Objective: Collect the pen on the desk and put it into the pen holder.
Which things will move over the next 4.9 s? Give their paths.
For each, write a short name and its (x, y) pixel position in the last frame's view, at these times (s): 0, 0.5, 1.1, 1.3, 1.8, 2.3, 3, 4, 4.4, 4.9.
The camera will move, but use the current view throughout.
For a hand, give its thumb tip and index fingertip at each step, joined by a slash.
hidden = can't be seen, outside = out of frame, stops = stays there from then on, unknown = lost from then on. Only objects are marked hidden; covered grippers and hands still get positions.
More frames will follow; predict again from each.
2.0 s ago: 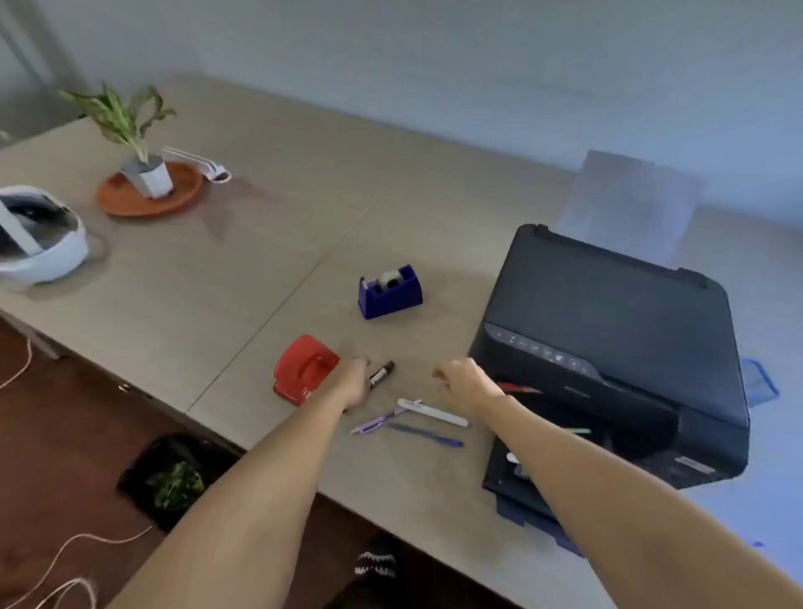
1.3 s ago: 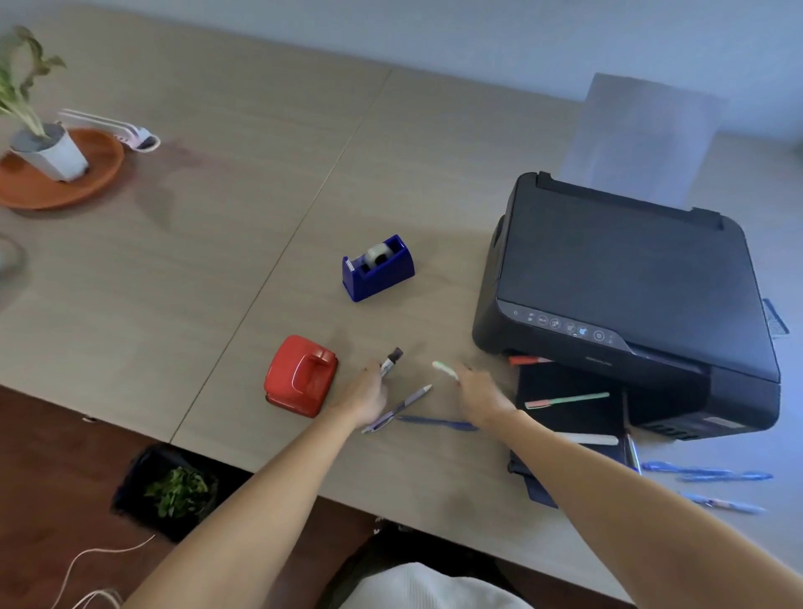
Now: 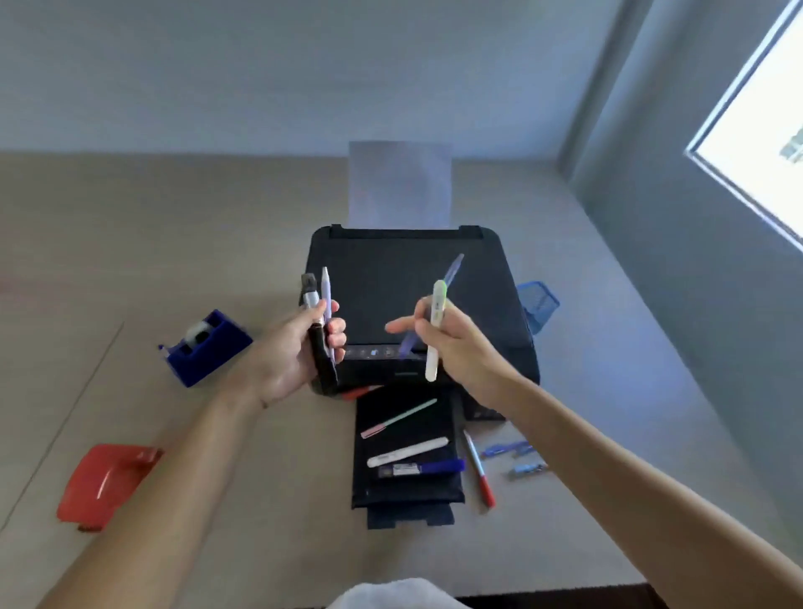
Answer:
black marker: (319, 333) (551, 278) (539, 286) (536, 288) (527, 295) stops
purple and white pen: (327, 308) (559, 253) hidden hidden hidden hidden hidden hidden hidden hidden
white pen with green cap: (435, 330) (632, 279) (583, 285) (578, 288) (568, 294) (557, 301) (557, 301) (557, 301) hidden hidden
blue ballpoint pen: (432, 303) (626, 274) (569, 290) (567, 291) (562, 293) (556, 296) (556, 296) (556, 296) hidden hidden
orange-capped pen: (360, 392) hidden hidden hidden hidden (367, 388) (395, 398) (434, 461) (466, 400) (554, 269)
green and pink pen: (399, 418) (399, 418) (399, 418) (399, 418) (399, 418) (401, 418) (425, 422) (451, 420) (578, 322) (579, 286)
white pen: (408, 452) (408, 452) (408, 452) (408, 452) (408, 452) (408, 452) (408, 452) (449, 411) (577, 319) (581, 296)
blue marker: (422, 468) (422, 468) (422, 468) (422, 468) (422, 468) (422, 468) (422, 468) (437, 472) (479, 409) (562, 278)
left hand: (328, 304)/(336, 312) (565, 268)/(570, 261) (542, 281)/(550, 280) (540, 292)/(547, 284) (533, 261)/(530, 251) (342, 422)/(352, 402) (357, 419)/(362, 399) (414, 483)/(410, 459) (457, 426)/(446, 434) (555, 279)/(542, 279)
right hand: (419, 325)/(416, 327) (614, 275)/(609, 275) (567, 291)/(562, 295) (562, 296)/(560, 296) (576, 269)/(576, 256) (444, 405)/(433, 403) (475, 422)/(447, 404) (487, 431)/(477, 427) (595, 353)/(576, 347) (604, 302)/(603, 299)

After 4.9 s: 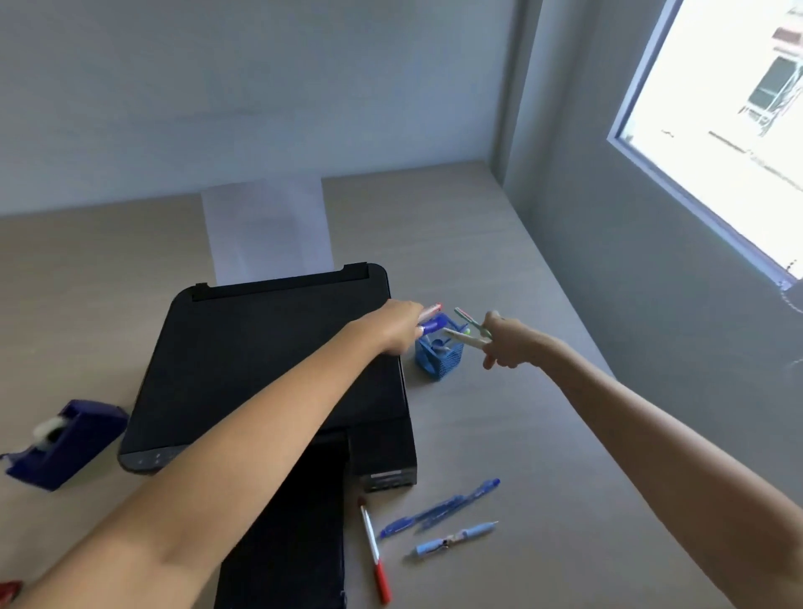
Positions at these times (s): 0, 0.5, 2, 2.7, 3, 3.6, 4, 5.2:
green and pink pen: (472, 321) (457, 322) (440, 318) (440, 318) (440, 318) (440, 318) (440, 318) hidden
blue marker: (430, 326) (441, 340) (440, 351) (440, 351) (440, 351) hidden hidden hidden
white pen with red cap: (374, 551) (374, 551) (383, 525) (443, 503) (407, 509) (435, 322) hidden hidden
translucent blue pen: (420, 517) (420, 517) (420, 517) (455, 508) (415, 504) (443, 326) hidden hidden
translucent blue pen: (462, 504) (462, 504) (459, 517) (485, 524) (452, 528) (485, 337) (461, 320) hidden
light blue pen: (454, 539) (454, 539) (454, 539) (454, 539) (450, 548) (485, 344) (459, 335) hidden
left hand: (421, 329)/(414, 327) (434, 340)/(426, 328) (374, 541)/(370, 535) (419, 519)/(419, 502) (374, 536)/(383, 526) (424, 344)/(421, 332) (419, 324)/(424, 319) (426, 296)/(417, 323)
right hand: (491, 342)/(490, 338) (471, 326)/(481, 326) (498, 497)/(483, 490) (543, 541)/(511, 521) (486, 538)/(476, 523) (508, 357)/(507, 361) (467, 330)/(478, 322) (466, 308)/(446, 340)

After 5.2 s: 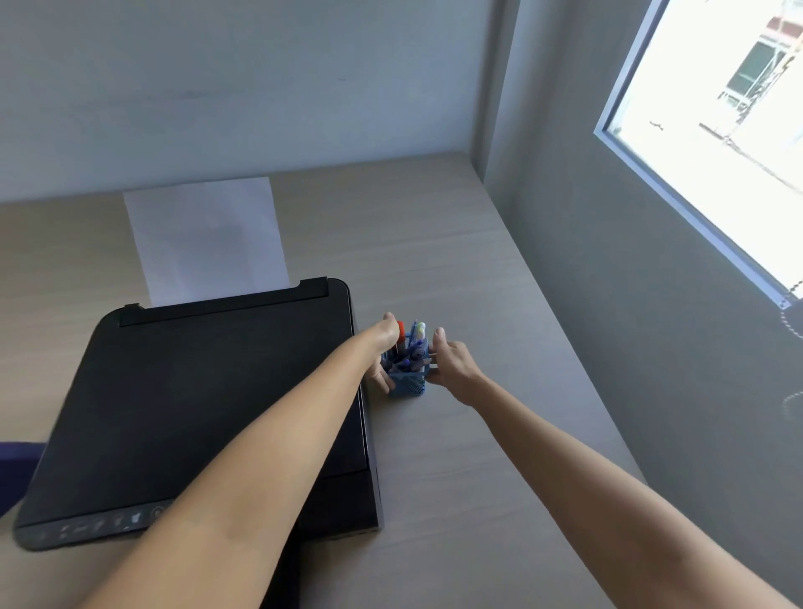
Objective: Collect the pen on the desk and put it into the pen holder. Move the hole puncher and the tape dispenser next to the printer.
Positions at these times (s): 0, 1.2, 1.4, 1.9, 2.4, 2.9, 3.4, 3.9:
red hole puncher: outside outside outside outside outside (96, 381) (440, 405) (421, 427)
blue tape dispenser: (15, 470) (15, 470) (15, 470) outside outside (211, 276) (507, 332) (480, 381)
left hand: (390, 316)/(382, 344) outside outside outside outside outside/(26, 381) (452, 401)/(442, 390) (415, 411)/(420, 403)
right hand: (435, 328)/(415, 362) outside outside outside outside (170, 304)/(217, 265) (494, 339)/(524, 335) (476, 385)/(501, 375)

